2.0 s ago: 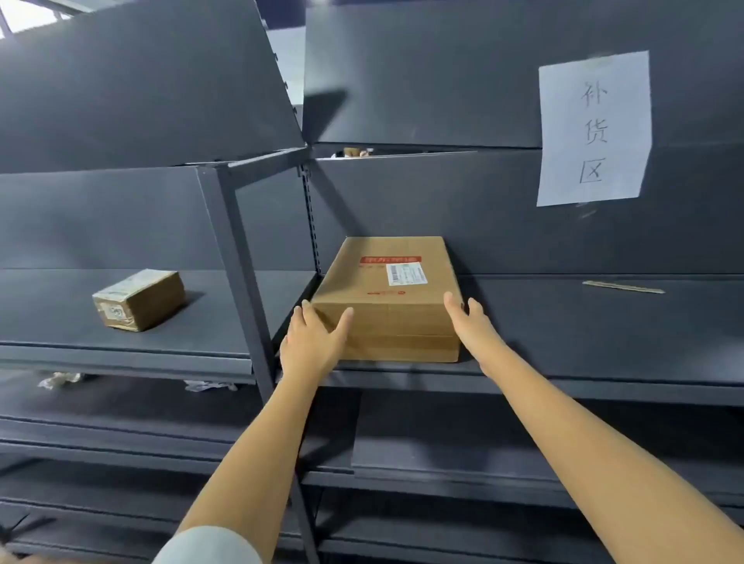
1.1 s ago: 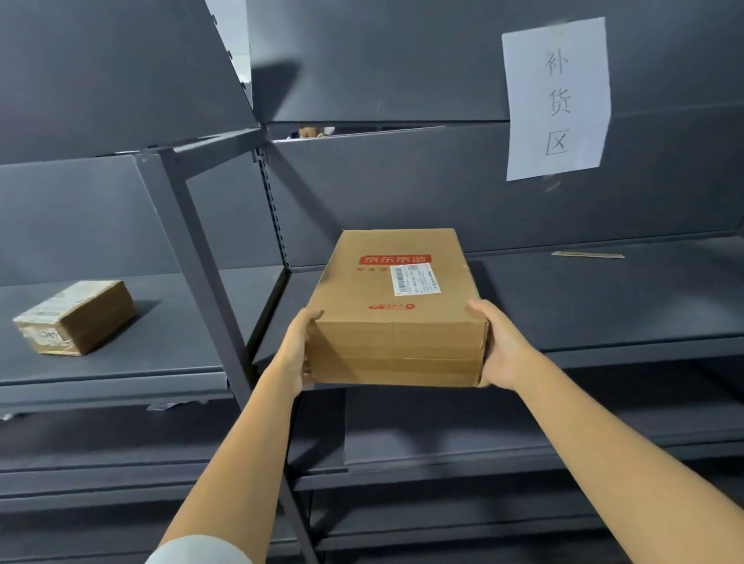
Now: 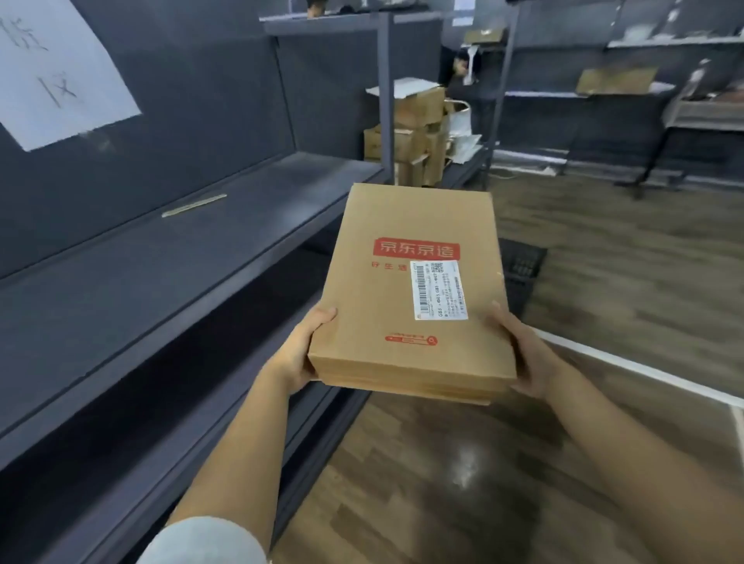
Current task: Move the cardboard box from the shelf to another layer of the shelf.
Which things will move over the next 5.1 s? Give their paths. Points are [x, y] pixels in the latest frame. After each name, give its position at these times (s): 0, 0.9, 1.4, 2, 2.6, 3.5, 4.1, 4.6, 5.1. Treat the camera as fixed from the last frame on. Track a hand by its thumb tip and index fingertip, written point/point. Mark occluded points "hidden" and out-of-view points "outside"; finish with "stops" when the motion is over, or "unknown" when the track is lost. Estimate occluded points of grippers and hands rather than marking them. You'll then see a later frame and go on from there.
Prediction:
flat cardboard box with red logo: [415, 288] [548, 278] [561, 219] [589, 187] [573, 159] [475, 131] [459, 120] [455, 93] [459, 85]
left hand: [335, 309]/[346, 307] [476, 297]/[479, 299] [504, 229]/[505, 248] [530, 206]/[529, 223] [522, 186]/[521, 202] [436, 190]/[433, 205] [424, 186]/[421, 199] [408, 181]/[407, 189] [430, 149]/[401, 159]
right hand: [483, 308]/[465, 313] [594, 320]/[592, 322] [601, 262]/[596, 269] [621, 222]/[619, 227] [595, 196]/[592, 199] [471, 168]/[461, 176] [444, 159]/[431, 169] [441, 130]/[422, 136] [435, 150]/[428, 164]

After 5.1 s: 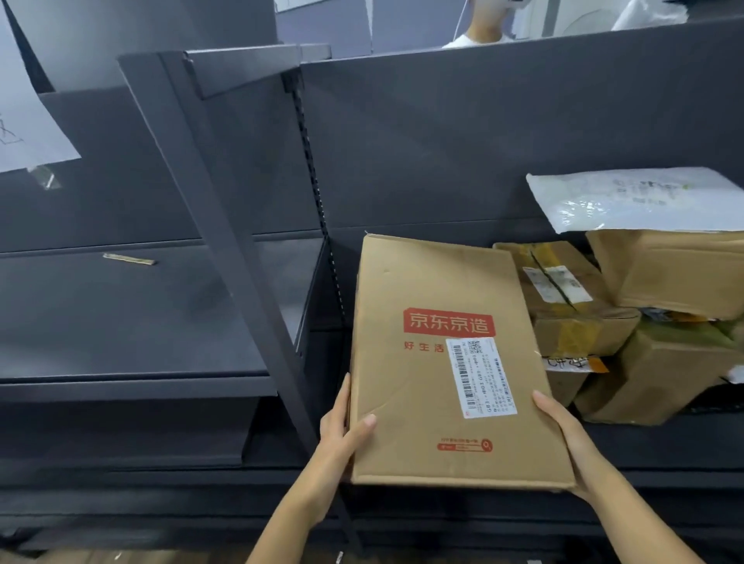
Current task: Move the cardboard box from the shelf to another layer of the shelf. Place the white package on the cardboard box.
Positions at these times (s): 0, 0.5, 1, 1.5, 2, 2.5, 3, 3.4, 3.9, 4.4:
flat cardboard box with red logo: [448, 363] [416, 345] [415, 346] [409, 302] [413, 287] [448, 286] [517, 270] stops
white bubble mailer: [639, 200] [639, 200] [639, 200] [639, 200] [639, 200] [639, 200] [639, 200] [639, 200] [634, 205] [545, 227]
left hand: [379, 418]/[355, 370] [367, 397]/[369, 393] [368, 424]/[368, 418] [367, 386]/[355, 372] [365, 383]/[356, 360] [396, 359]/[361, 354] [551, 302]/[504, 300] [538, 295]/[499, 295] [571, 221]/[567, 212] [456, 208]/[471, 189]
right hand: [529, 396]/[503, 404] [495, 369]/[486, 376] [480, 401]/[491, 372] [471, 380]/[479, 355] [472, 373]/[477, 350] [477, 381]/[482, 354] [534, 406]/[523, 387] [537, 399]/[529, 382] [577, 387]/[572, 375] [706, 256]/[641, 251]

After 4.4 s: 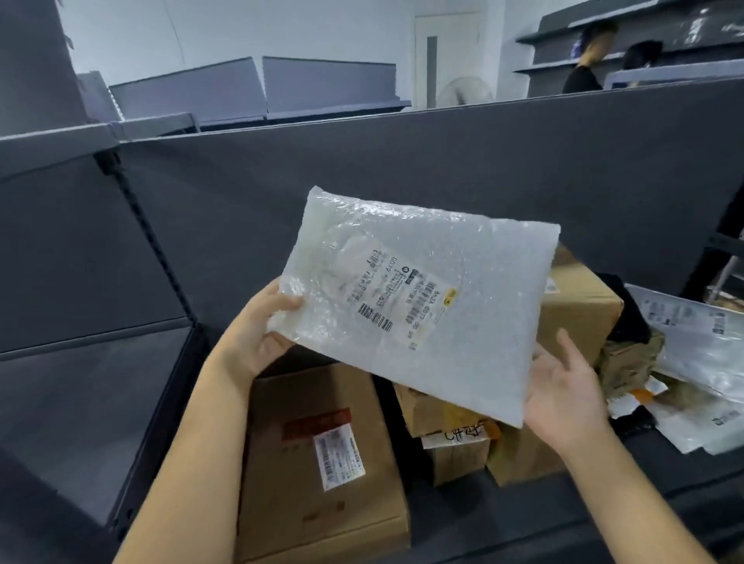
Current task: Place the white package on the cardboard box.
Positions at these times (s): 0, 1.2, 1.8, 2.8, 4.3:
white bubble mailer: [416, 297] [357, 430] [304, 325] [281, 334] [300, 450]
left hand: [305, 298]/[322, 273] [286, 337]/[285, 317] [203, 359]/[219, 349] [236, 369]/[239, 354] [309, 384]/[301, 367]
right hand: [553, 322]/[499, 320] [367, 385]/[336, 352] [374, 326]/[380, 312] [330, 335]/[328, 308] [326, 387]/[326, 367]

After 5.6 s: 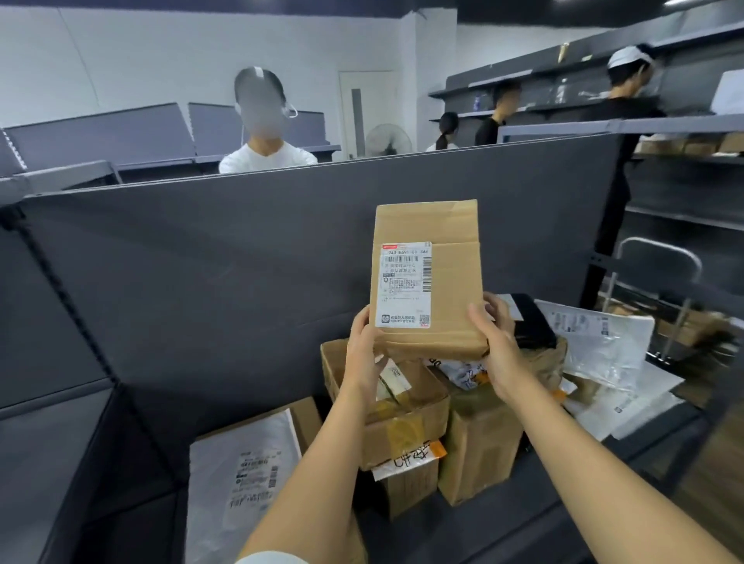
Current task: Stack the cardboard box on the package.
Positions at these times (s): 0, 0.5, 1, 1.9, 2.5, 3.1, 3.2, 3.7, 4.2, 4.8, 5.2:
small cardboard box with white label: [427, 279] [367, 298] [315, 312] [219, 341] [228, 452] [231, 443] stops
cardboard box with yellow tape: [395, 401] [395, 401] [395, 401] [395, 401] [395, 401] [395, 401] [395, 401] [395, 401] [378, 390] [366, 369] [345, 361]
left hand: [390, 323]/[385, 304] [322, 311]/[319, 289] [264, 320]/[262, 300] [152, 414]/[173, 376] [166, 476]/[188, 461] [177, 479]/[208, 470] [178, 477]/[209, 465] [213, 426]/[165, 424] [367, 408]/[343, 418] [341, 429]/[328, 399] [323, 429]/[332, 397]
right hand: [467, 303]/[472, 293] [408, 321]/[387, 317] [361, 319]/[331, 329] [275, 374]/[273, 345] [257, 429]/[260, 446] [269, 418]/[273, 425] [267, 419]/[273, 424] [299, 407]/[310, 407] [422, 387]/[434, 380] [407, 376]/[406, 360] [363, 408]/[403, 336]

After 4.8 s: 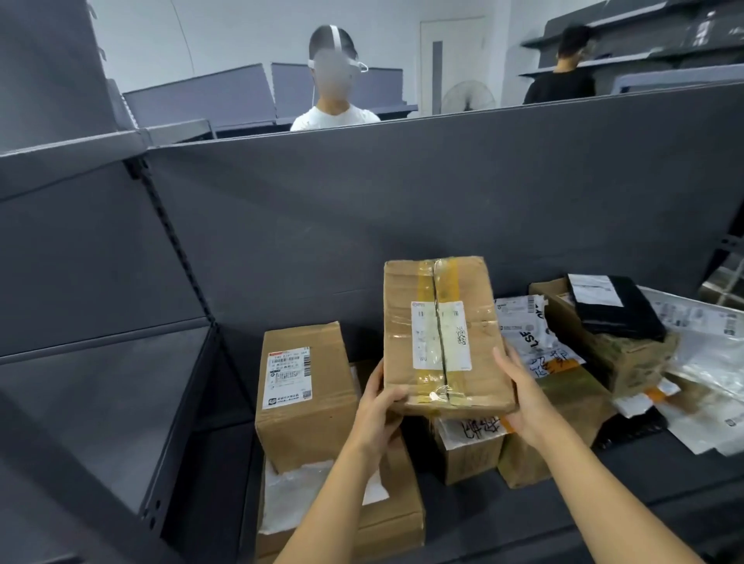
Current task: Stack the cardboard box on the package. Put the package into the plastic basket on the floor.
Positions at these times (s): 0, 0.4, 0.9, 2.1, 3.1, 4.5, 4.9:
cardboard box with yellow tape: [445, 336] [429, 323] [439, 312] [299, 347] [293, 357] stops
white mailer with orange stripe: [471, 429] [471, 429] [471, 429] [471, 429] [461, 391] [431, 345] [455, 380]
left hand: [413, 391]/[399, 361] [393, 389]/[403, 360] [386, 344]/[391, 330] [234, 353]/[269, 352] [400, 333]/[401, 305] [411, 377]/[419, 358] [400, 357]/[400, 345]
right hand: [486, 349]/[483, 333] [442, 374]/[490, 306] [495, 332]/[483, 312] [330, 339]/[334, 322] [416, 426]/[433, 383] [466, 340]/[461, 331] [472, 339]/[462, 337]

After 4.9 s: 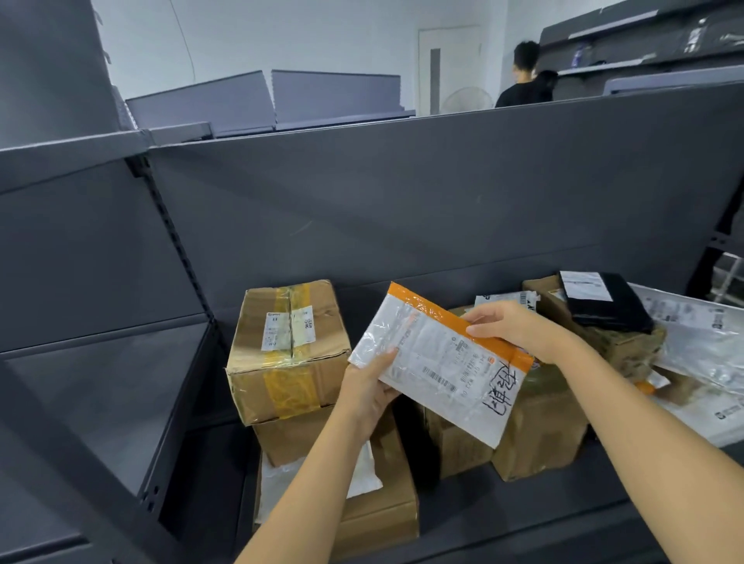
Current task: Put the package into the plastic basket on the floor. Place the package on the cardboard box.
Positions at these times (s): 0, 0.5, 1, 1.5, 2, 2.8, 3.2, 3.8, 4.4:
white mailer with orange stripe: [442, 362] [441, 313] [505, 362] outside outside outside outside outside outside
left hand: [393, 347]/[394, 336] [410, 338]/[403, 328] [426, 373]/[433, 365] [639, 542]/[652, 542] outside outside outside outside outside
right hand: [463, 330]/[454, 327] [484, 349]/[476, 340] [538, 355]/[528, 346] outside outside outside outside outside outside

